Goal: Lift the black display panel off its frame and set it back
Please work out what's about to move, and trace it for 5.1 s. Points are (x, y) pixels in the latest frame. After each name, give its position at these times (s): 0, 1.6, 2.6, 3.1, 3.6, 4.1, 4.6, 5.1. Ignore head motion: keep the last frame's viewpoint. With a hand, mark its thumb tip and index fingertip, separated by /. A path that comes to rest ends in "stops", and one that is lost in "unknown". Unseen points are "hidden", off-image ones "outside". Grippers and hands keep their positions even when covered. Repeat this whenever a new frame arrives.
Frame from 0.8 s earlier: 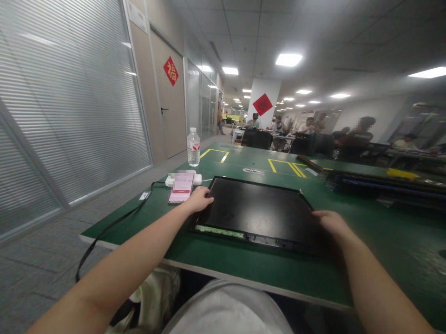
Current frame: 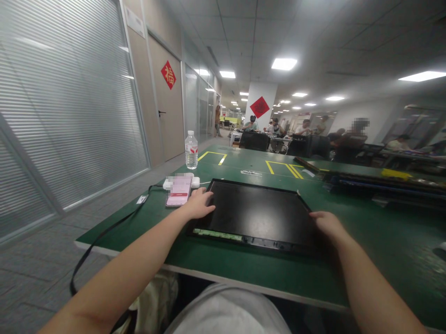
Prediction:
left hand: (214, 208)/(213, 195) (208, 230)/(228, 208) (208, 204)/(215, 198) (201, 206)/(215, 199) (201, 205)/(212, 198) (203, 203)/(213, 197) (209, 197)/(214, 186) (215, 193)/(211, 187)

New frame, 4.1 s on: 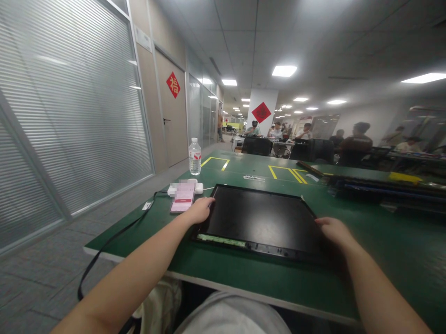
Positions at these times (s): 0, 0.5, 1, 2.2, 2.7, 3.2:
black display panel: (259, 217) (261, 213) (258, 213) (258, 212) (257, 207) (257, 205)
left hand: (207, 209)/(217, 202) (213, 203)/(218, 191) (219, 199)/(214, 192) (222, 202)/(220, 196) (222, 196)/(221, 187) (218, 191)/(217, 181)
right hand: (324, 230)/(312, 223) (323, 230)/(314, 223) (323, 231)/(314, 223) (321, 230)/(312, 224) (314, 218)/(314, 216) (318, 211)/(314, 209)

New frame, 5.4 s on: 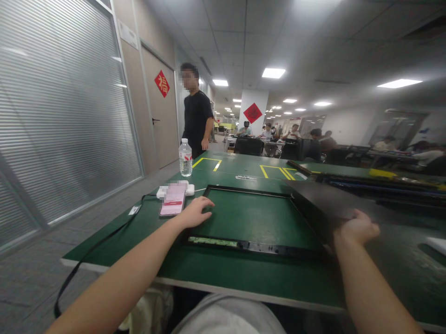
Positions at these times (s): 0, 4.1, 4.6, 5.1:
black display panel: (334, 208) (259, 198) (253, 199) (255, 204)
left hand: (211, 214)/(215, 208) (204, 192)/(203, 192) (199, 191)/(199, 187) (206, 204)/(211, 196)

